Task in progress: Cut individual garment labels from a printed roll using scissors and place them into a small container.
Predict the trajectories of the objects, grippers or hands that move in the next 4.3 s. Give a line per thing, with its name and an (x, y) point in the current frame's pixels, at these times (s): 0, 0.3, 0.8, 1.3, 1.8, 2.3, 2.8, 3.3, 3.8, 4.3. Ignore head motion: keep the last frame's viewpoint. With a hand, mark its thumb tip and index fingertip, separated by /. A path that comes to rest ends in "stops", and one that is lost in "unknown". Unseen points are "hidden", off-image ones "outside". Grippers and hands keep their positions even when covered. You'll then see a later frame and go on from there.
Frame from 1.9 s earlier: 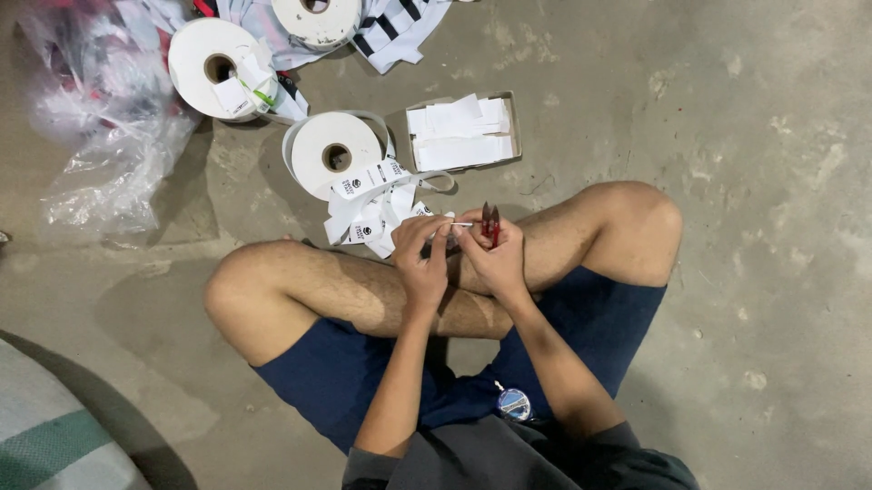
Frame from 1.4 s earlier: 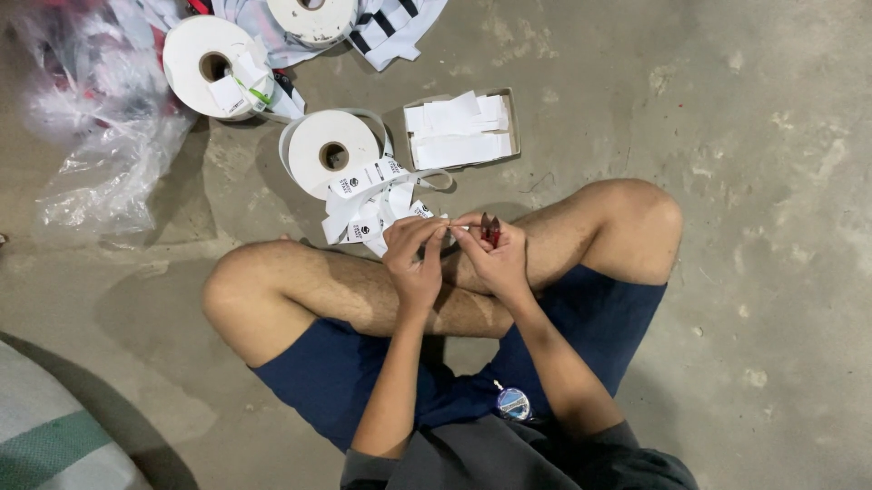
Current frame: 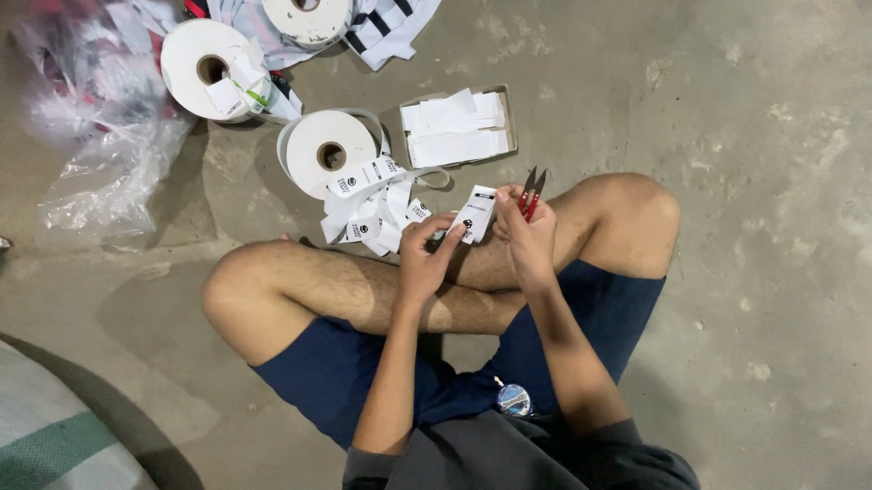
red thread snips: (530, 196) (530, 197) (531, 195) (532, 193) (524, 196) (524, 207) (530, 196) (517, 213) (517, 219) (503, 228)
left hand: (466, 225)/(466, 225) (471, 230)/(466, 228) (462, 221)/(477, 235) (457, 223)/(470, 247) (452, 221)/(468, 238) (463, 223)/(473, 247) (444, 223)/(459, 244) (452, 224)/(466, 243) (451, 224)/(465, 240) (449, 222)/(450, 195)
right hand: (500, 193)/(498, 190) (500, 195)/(498, 192) (501, 194)/(500, 192) (502, 194)/(501, 190) (494, 196)/(491, 188) (485, 199)/(486, 212) (503, 190)/(495, 184) (482, 197)/(488, 227) (488, 205)/(483, 222) (474, 213)/(475, 234)

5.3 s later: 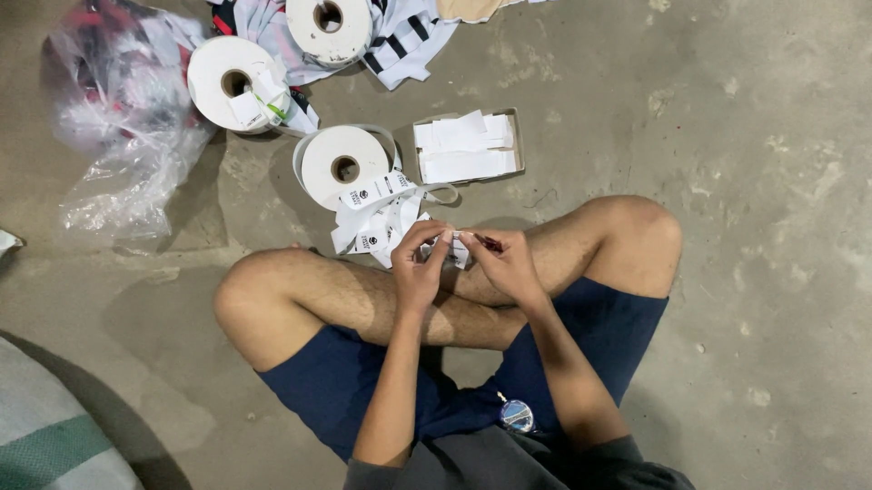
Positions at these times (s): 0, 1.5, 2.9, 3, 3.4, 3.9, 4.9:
red thread snips: (489, 244) (517, 220) (528, 217) (527, 219) (550, 203) (529, 219) (510, 230)
left hand: (452, 231)/(454, 228) (483, 244)/(487, 247) (474, 244)/(480, 269) (477, 244)/(481, 268) (472, 241)/(478, 267) (480, 246)/(483, 271) (469, 237)/(462, 210)
right hand: (458, 234)/(455, 249) (486, 206)/(485, 225) (499, 211)/(496, 229) (499, 212)/(492, 223) (528, 197)/(512, 191) (489, 208)/(484, 212) (470, 232)/(474, 226)

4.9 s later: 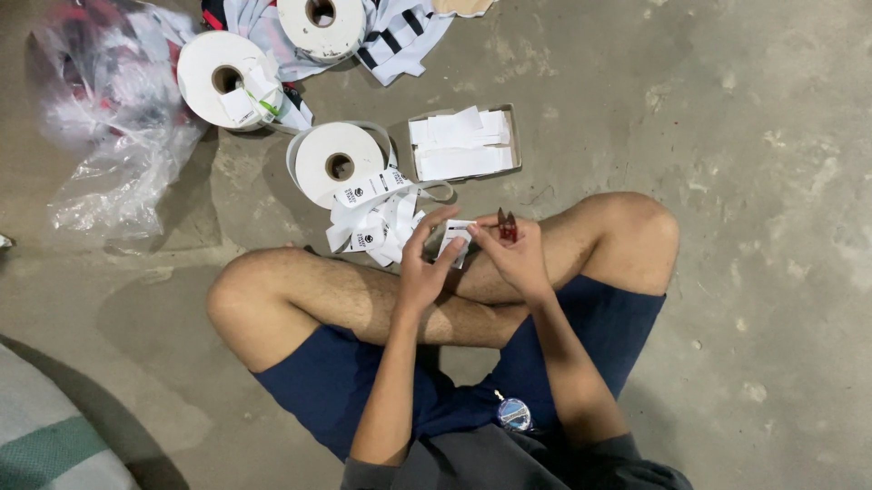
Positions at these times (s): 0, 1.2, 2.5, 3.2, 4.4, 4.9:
red thread snips: (507, 227) (482, 235) (474, 229) stops
left hand: (465, 235)/(458, 208) (433, 220)/(443, 223) (445, 223)/(452, 225) (448, 226)/(456, 227) (457, 229)/(463, 232) (463, 234)/(468, 235)

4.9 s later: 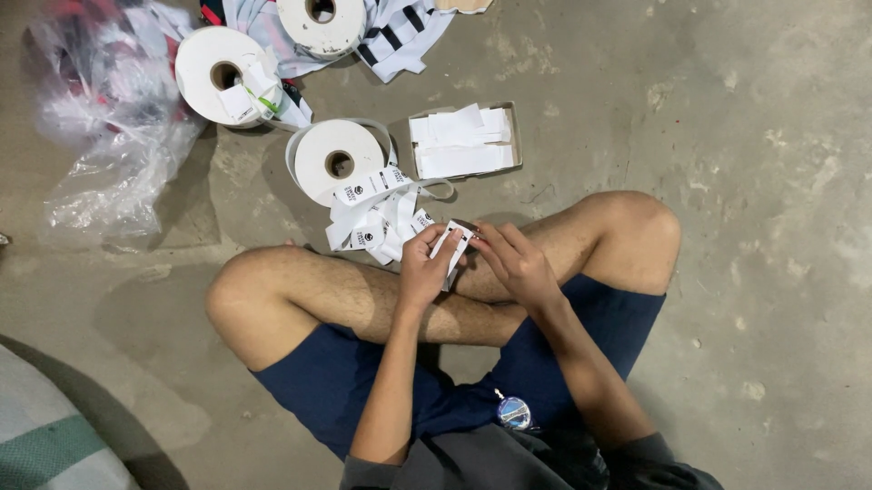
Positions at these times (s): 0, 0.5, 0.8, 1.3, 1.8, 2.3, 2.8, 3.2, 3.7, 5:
red thread snips: (473, 231) (476, 225) (507, 223) (534, 200) (514, 146) (477, 131) (509, 199) (524, 202) (532, 202) (505, 221)
cut white garment label: hidden hidden (460, 250) (483, 212) (471, 139) (447, 126) (456, 131) stops
left hand: (461, 233)/(467, 233) (466, 232)/(472, 234) (460, 231)/(461, 238) (466, 233)/(466, 238) (444, 222)/(451, 223) (437, 228)/(444, 228) (446, 238)/(466, 237) (465, 252)/(485, 253) (454, 250)/(470, 253) (451, 228)/(447, 225)
right hand: (470, 242)/(473, 225) (475, 237)/(480, 219) (479, 233)/(487, 220) (515, 199)/(512, 201) (491, 145)/(490, 144) (479, 127)/(475, 125) (492, 198)/(487, 225) (480, 206)/(514, 226) (481, 199)/(519, 224) (459, 229)/(496, 243)

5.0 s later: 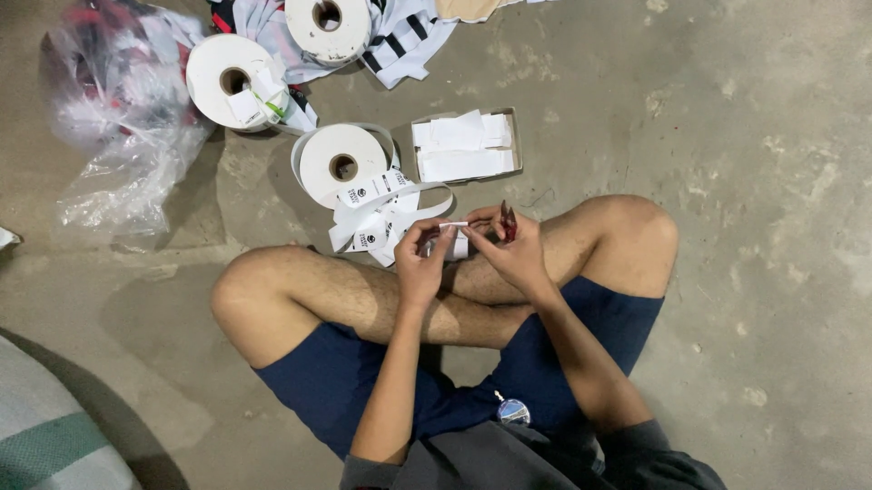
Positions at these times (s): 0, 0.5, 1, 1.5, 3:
red thread snips: (507, 222) (510, 221) (509, 222) (510, 223) (469, 224)
left hand: (454, 229)/(450, 226) (455, 230)/(448, 221) (451, 231)/(448, 225) (451, 230)/(448, 223) (429, 224)/(429, 219)
right hand: (462, 229)/(498, 243) (463, 226)/(500, 241) (464, 227)/(501, 242) (464, 227)/(501, 242) (470, 232)/(469, 213)

